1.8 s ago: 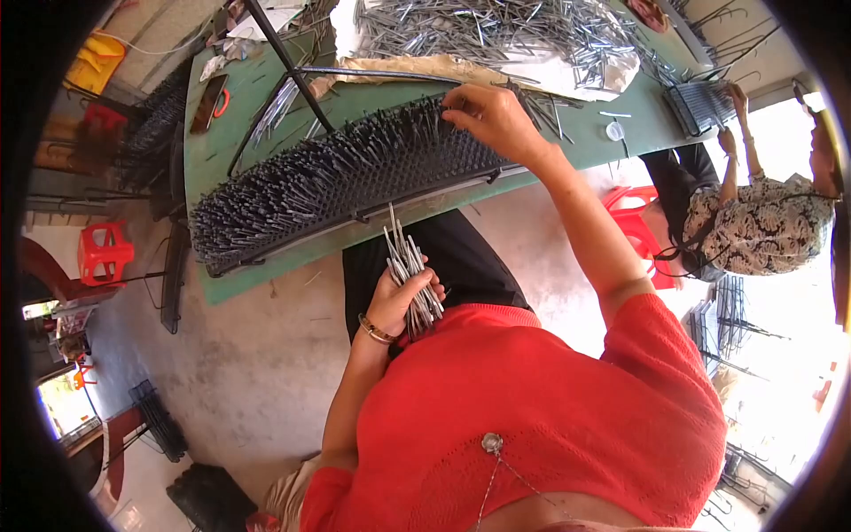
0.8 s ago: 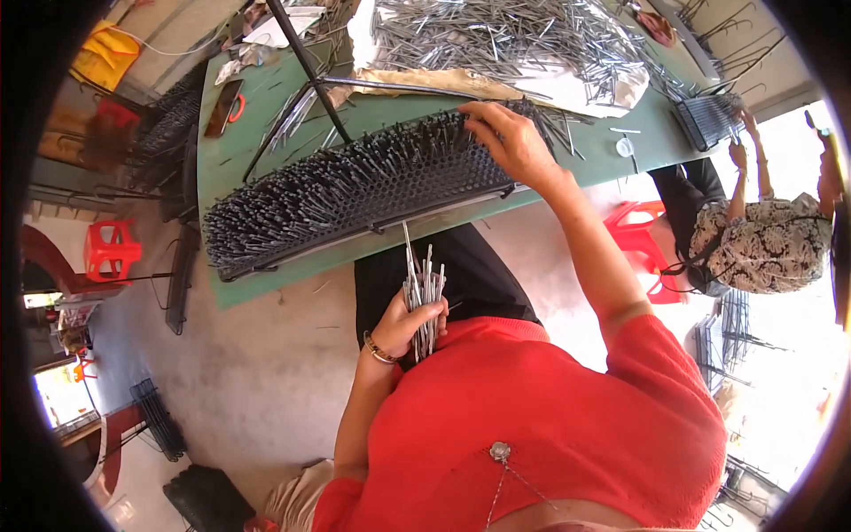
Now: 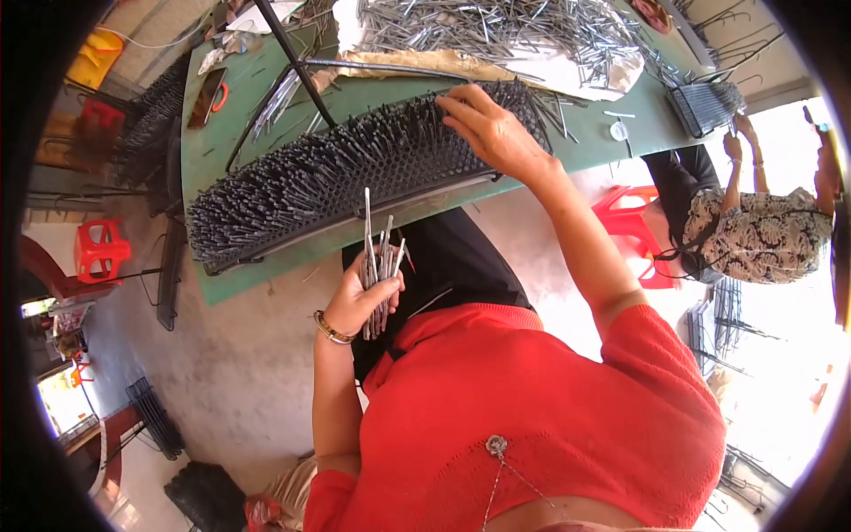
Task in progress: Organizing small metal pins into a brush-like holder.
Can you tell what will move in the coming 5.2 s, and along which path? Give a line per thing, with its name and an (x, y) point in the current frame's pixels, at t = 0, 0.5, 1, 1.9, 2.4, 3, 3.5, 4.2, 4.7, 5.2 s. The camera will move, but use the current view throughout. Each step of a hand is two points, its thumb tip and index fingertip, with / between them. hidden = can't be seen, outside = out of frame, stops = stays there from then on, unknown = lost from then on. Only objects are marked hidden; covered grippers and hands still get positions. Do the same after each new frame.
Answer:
bundle of metal pins: (379, 279) (382, 282) (354, 274) (367, 271) (359, 271) (355, 280) (364, 271) (374, 266) (377, 263) (386, 260)
single metal pin: hidden hidden hidden hidden (343, 214) (342, 220) (351, 199) hidden hidden hidden
small pinch of metal pins: hidden hidden hidden hidden hidden hidden hidden hidden (367, 214) (362, 156)
left hand: (396, 280)/(395, 253) (398, 280)/(396, 254) (372, 273)/(370, 245) (384, 272)/(384, 244) (374, 270)/(363, 227) (368, 281)/(361, 234) (379, 280)/(379, 225) (389, 260)/(399, 243) (391, 252)/(397, 235) (395, 242)/(402, 231)
right hand: (453, 123)/(441, 100) (446, 121)/(433, 98) (432, 304)/(430, 295) (425, 303)/(425, 298) (354, 161)/(338, 118) (332, 165)/(322, 149) (347, 185)/(344, 183) (342, 168)/(327, 151) (362, 203)/(366, 211) (357, 138)/(360, 129)

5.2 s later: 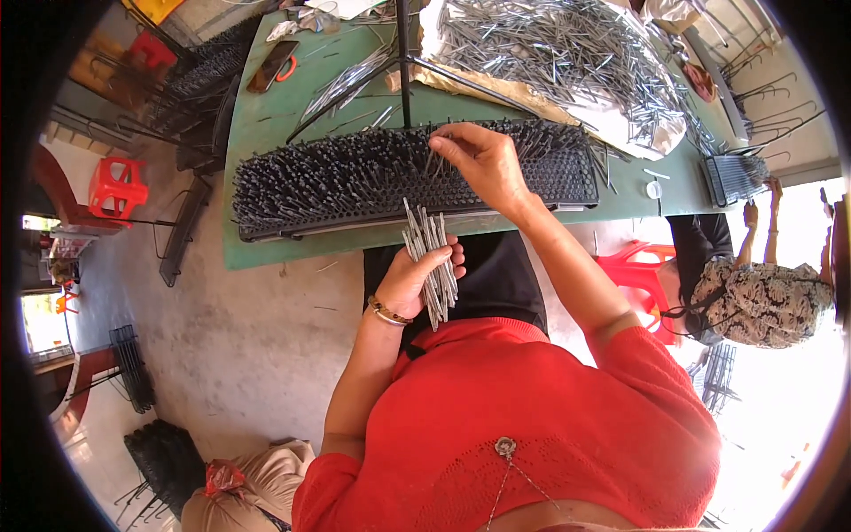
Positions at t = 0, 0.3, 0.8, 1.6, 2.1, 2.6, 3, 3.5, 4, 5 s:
right hand: (437, 144)/(439, 137) (428, 158)/(430, 145) (425, 161)/(424, 143) (431, 168)/(424, 147) (432, 169)/(421, 153) (445, 161)/(445, 153) (432, 171)/(428, 161) (454, 192)/(452, 197) (456, 146)/(457, 133) (442, 197)/(445, 177)

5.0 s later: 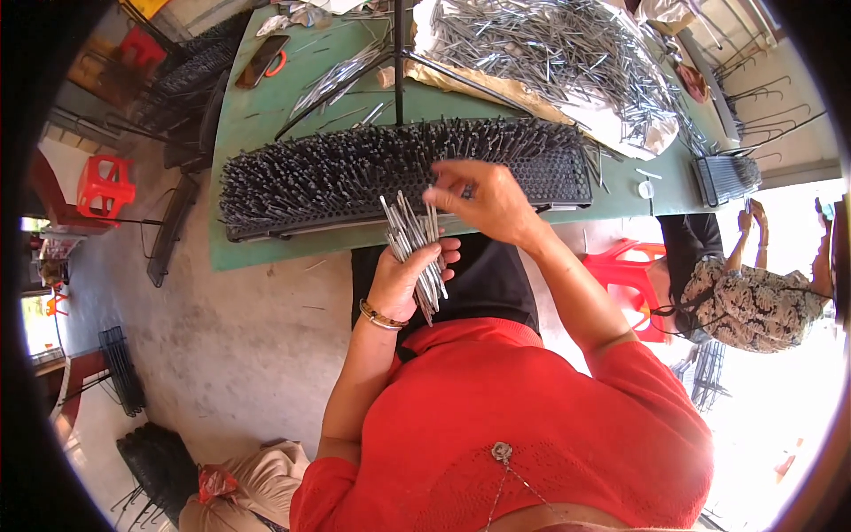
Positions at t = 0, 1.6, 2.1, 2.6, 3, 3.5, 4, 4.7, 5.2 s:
bundle of metal pins: (419, 257) (405, 267) stops
left hand: (434, 245)/(440, 232) (423, 259)/(428, 246) (425, 260)/(431, 250) stops
right hand: (435, 196)/(437, 176) (391, 167)/(385, 144) (386, 169)/(380, 153) (398, 176)/(392, 161) (385, 176)/(386, 163) (383, 171)/(380, 165) (386, 172)/(388, 162) (389, 173)/(386, 171) (384, 167)/(387, 166)

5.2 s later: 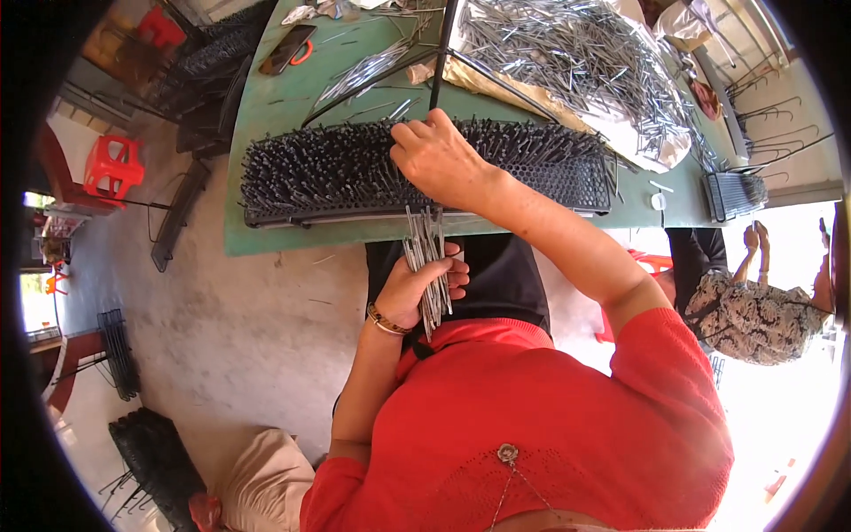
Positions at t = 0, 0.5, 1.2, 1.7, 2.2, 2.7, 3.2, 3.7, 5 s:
bundle of metal pins: (429, 269) (430, 267) (436, 258) (443, 259) (438, 262) (437, 265) (436, 265) hidden (448, 257)
small pinch of metal pins: hidden hidden hidden (452, 208) (446, 158) hidden hidden hidden hidden
left hand: (448, 262)/(456, 251) (448, 260)/(456, 249) (456, 255)/(461, 237) (461, 253)/(469, 237) (456, 256)/(464, 242) stops
right hand: (414, 161)/(417, 160) (408, 162)/(409, 162) (444, 210)/(442, 213) (456, 200)/(453, 205) (452, 144)/(452, 137) (444, 154)/(445, 144) (438, 157)/(440, 147) (438, 165)/(440, 149) (475, 188)/(470, 191)

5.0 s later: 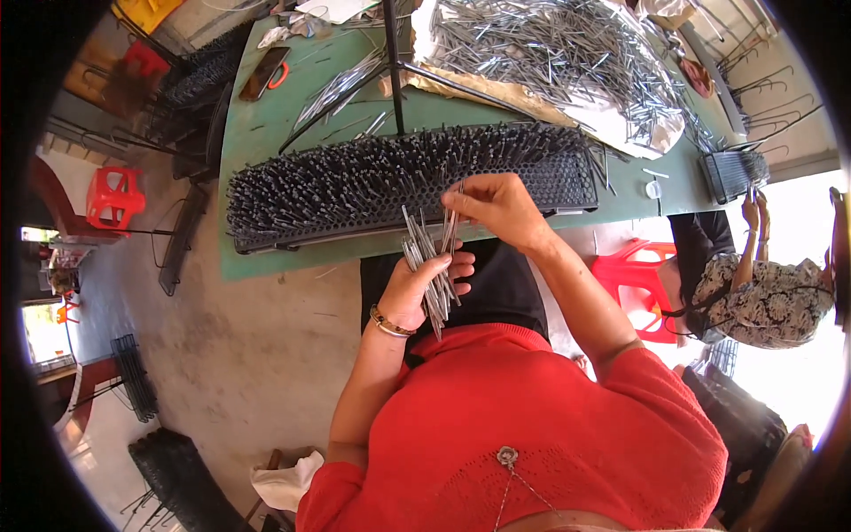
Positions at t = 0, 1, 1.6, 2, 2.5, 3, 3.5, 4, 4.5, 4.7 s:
bundle of metal pins: (429, 270) (425, 274) (416, 274) (427, 277) (429, 273) (424, 272) (426, 277) (415, 279) stops
small pinch of metal pins: (452, 222) (431, 178) hidden hidden hidden hidden hidden hidden hidden hidden
small pinch of metal pins: hidden hidden hidden hidden hidden hidden (425, 246) (397, 193) (386, 183) (386, 182)
left hand: (445, 258)/(456, 243) (440, 263)/(448, 253) (434, 265)/(443, 254) (441, 265)/(451, 253) (442, 263)/(455, 249) (438, 259)/(451, 247) (445, 273)/(459, 255) (433, 271)/(446, 255) (426, 268)/(440, 253) (426, 269)/(439, 254)
right hand: (448, 199)/(445, 202) (435, 168)/(435, 155) (425, 185)/(424, 171) (432, 185)/(428, 171) (445, 165)/(446, 147) (436, 183)/(435, 166) (426, 222)/(426, 220) (404, 160)/(404, 156) (391, 159)/(396, 147) (392, 161)/(397, 150)

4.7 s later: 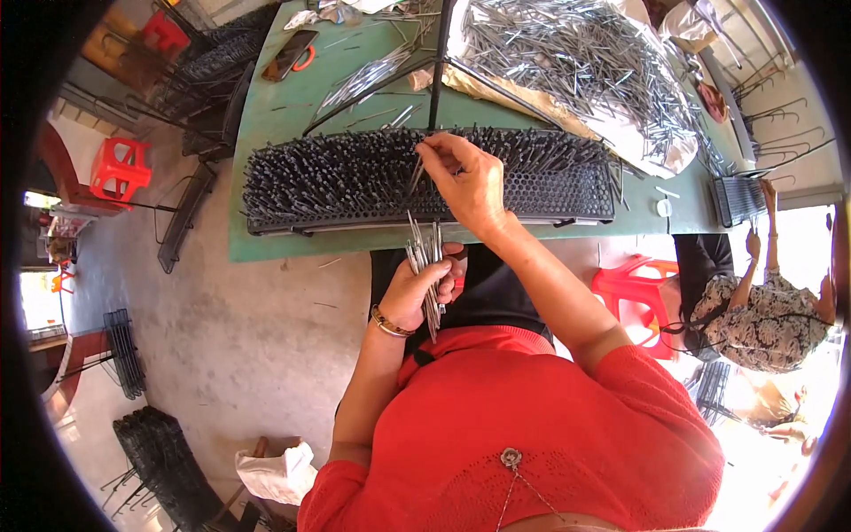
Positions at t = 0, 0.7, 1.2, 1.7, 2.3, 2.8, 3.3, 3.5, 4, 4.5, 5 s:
bundle of metal pins: (428, 275) (428, 278) (438, 278) (431, 278) (434, 284) (425, 316) (411, 292) (416, 285) (432, 276) stops
small pinch of metal pins: hidden hidden hidden hidden hidden hidden hidden hidden (440, 244) (459, 229) (446, 182)
left hand: (446, 265)/(458, 251) (447, 265)/(460, 251) (462, 273)/(475, 254) (452, 266)/(465, 251) (453, 277)/(464, 269) (439, 314)/(446, 300) (418, 279)/(427, 269) (426, 274)/(435, 259) (444, 267)/(456, 250) (449, 258)/(456, 250) (442, 260)/(451, 251)
right hand: (425, 153)/(430, 144) (412, 190)/(409, 177) (429, 214)/(429, 213) (435, 158)/(436, 148) (430, 163)/(429, 152) (422, 181)/(419, 169) (431, 190)/(411, 175) (430, 191)/(409, 178) (437, 234)/(439, 234) (462, 208)/(457, 207) (450, 169)/(451, 156)

